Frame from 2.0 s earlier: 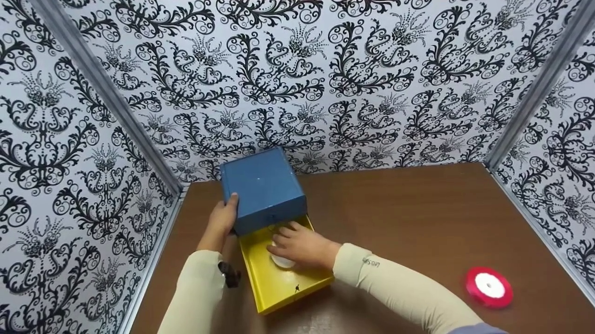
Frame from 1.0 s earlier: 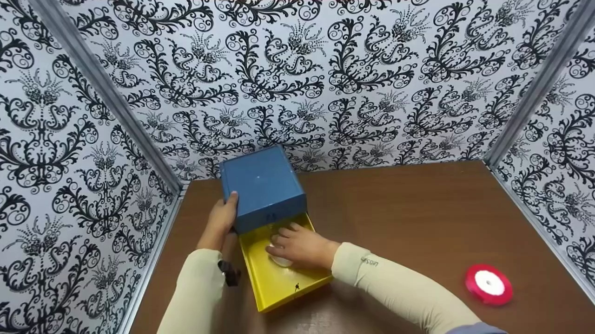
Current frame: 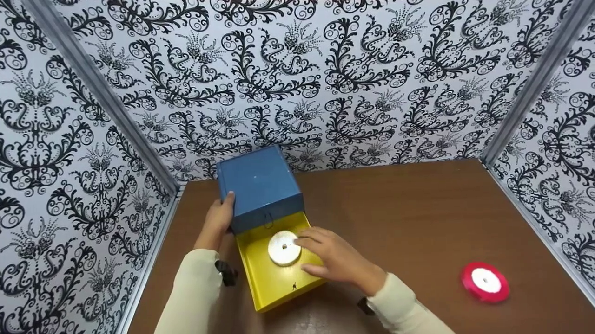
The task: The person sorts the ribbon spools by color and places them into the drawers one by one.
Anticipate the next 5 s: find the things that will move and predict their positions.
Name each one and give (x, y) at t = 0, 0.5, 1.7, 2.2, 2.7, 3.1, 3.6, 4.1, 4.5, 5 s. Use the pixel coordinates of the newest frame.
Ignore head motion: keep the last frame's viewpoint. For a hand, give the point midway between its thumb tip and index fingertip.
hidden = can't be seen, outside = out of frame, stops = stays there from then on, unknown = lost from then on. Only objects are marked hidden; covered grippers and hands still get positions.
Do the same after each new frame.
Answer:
yellow drawer: (283, 261) (283, 261) (283, 260) (283, 260) (282, 256) (282, 254) (281, 250) (278, 245) (275, 240) (273, 237)
right hand: (299, 258) (333, 271) (303, 308) (297, 308) (297, 300) (294, 296) (289, 288) (284, 273) (279, 260) (276, 248)

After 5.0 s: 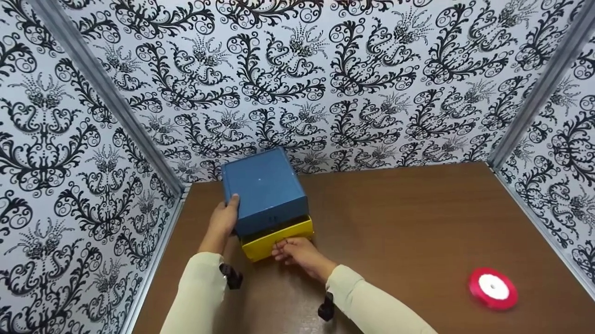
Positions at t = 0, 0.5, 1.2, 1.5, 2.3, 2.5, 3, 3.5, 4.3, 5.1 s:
yellow drawer: hidden (277, 247) (277, 247) (277, 247) (278, 246) (278, 245) (281, 249) (283, 255) (287, 266) (290, 272)
right hand: (279, 251) (275, 243) (295, 241) (293, 249) (281, 256) (281, 257) (283, 263) (287, 273) (296, 300) (301, 312)

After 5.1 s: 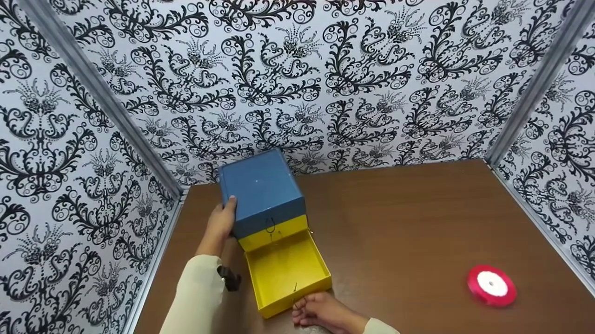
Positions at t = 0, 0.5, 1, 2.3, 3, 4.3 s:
right hand: (300, 313) (305, 324) (308, 329) (336, 309) (420, 266) (481, 283)

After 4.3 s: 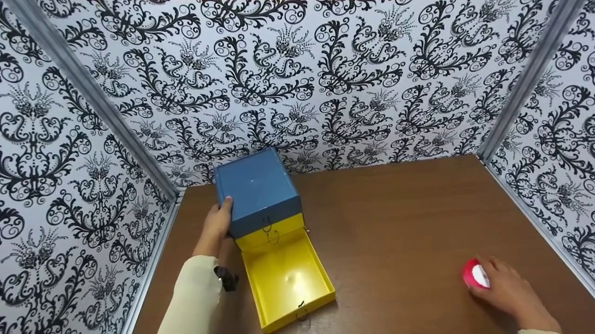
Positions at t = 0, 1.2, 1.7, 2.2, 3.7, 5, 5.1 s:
red ribbon spool: (481, 276) (444, 267) (416, 262) (395, 259) (326, 268) (288, 270) (287, 270)
right hand: (476, 276) (441, 270) (412, 263) (391, 264) (329, 274) (289, 275) (287, 276)

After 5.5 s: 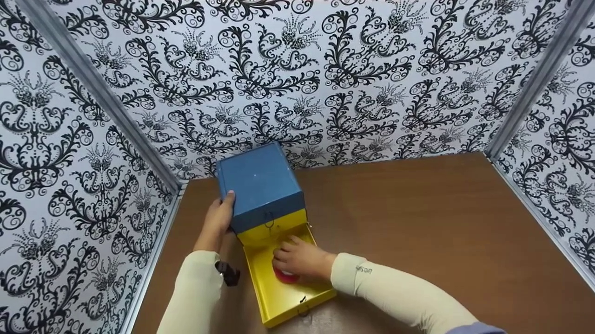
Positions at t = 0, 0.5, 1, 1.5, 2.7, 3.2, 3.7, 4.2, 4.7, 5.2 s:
yellow drawer: (288, 275) (288, 275) (288, 275) (288, 275) (288, 275) (289, 275) (288, 273) (286, 267) (283, 258) (280, 250)
right hand: (287, 273) (287, 271) (289, 268) (317, 266) (325, 320) (309, 320) (297, 324) (294, 311) (288, 288) (281, 273)

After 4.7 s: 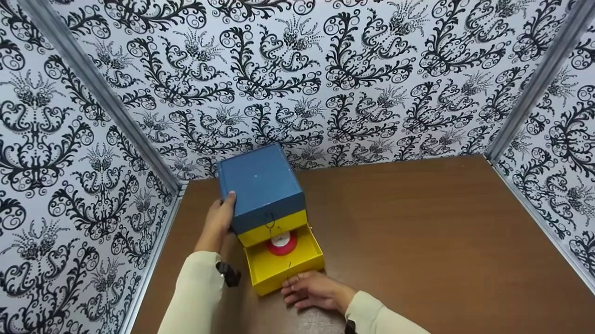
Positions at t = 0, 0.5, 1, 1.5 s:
yellow drawer: (284, 259) (280, 251) (279, 246) (277, 242)
right hand: (288, 290) (281, 274) (278, 261) (276, 255)

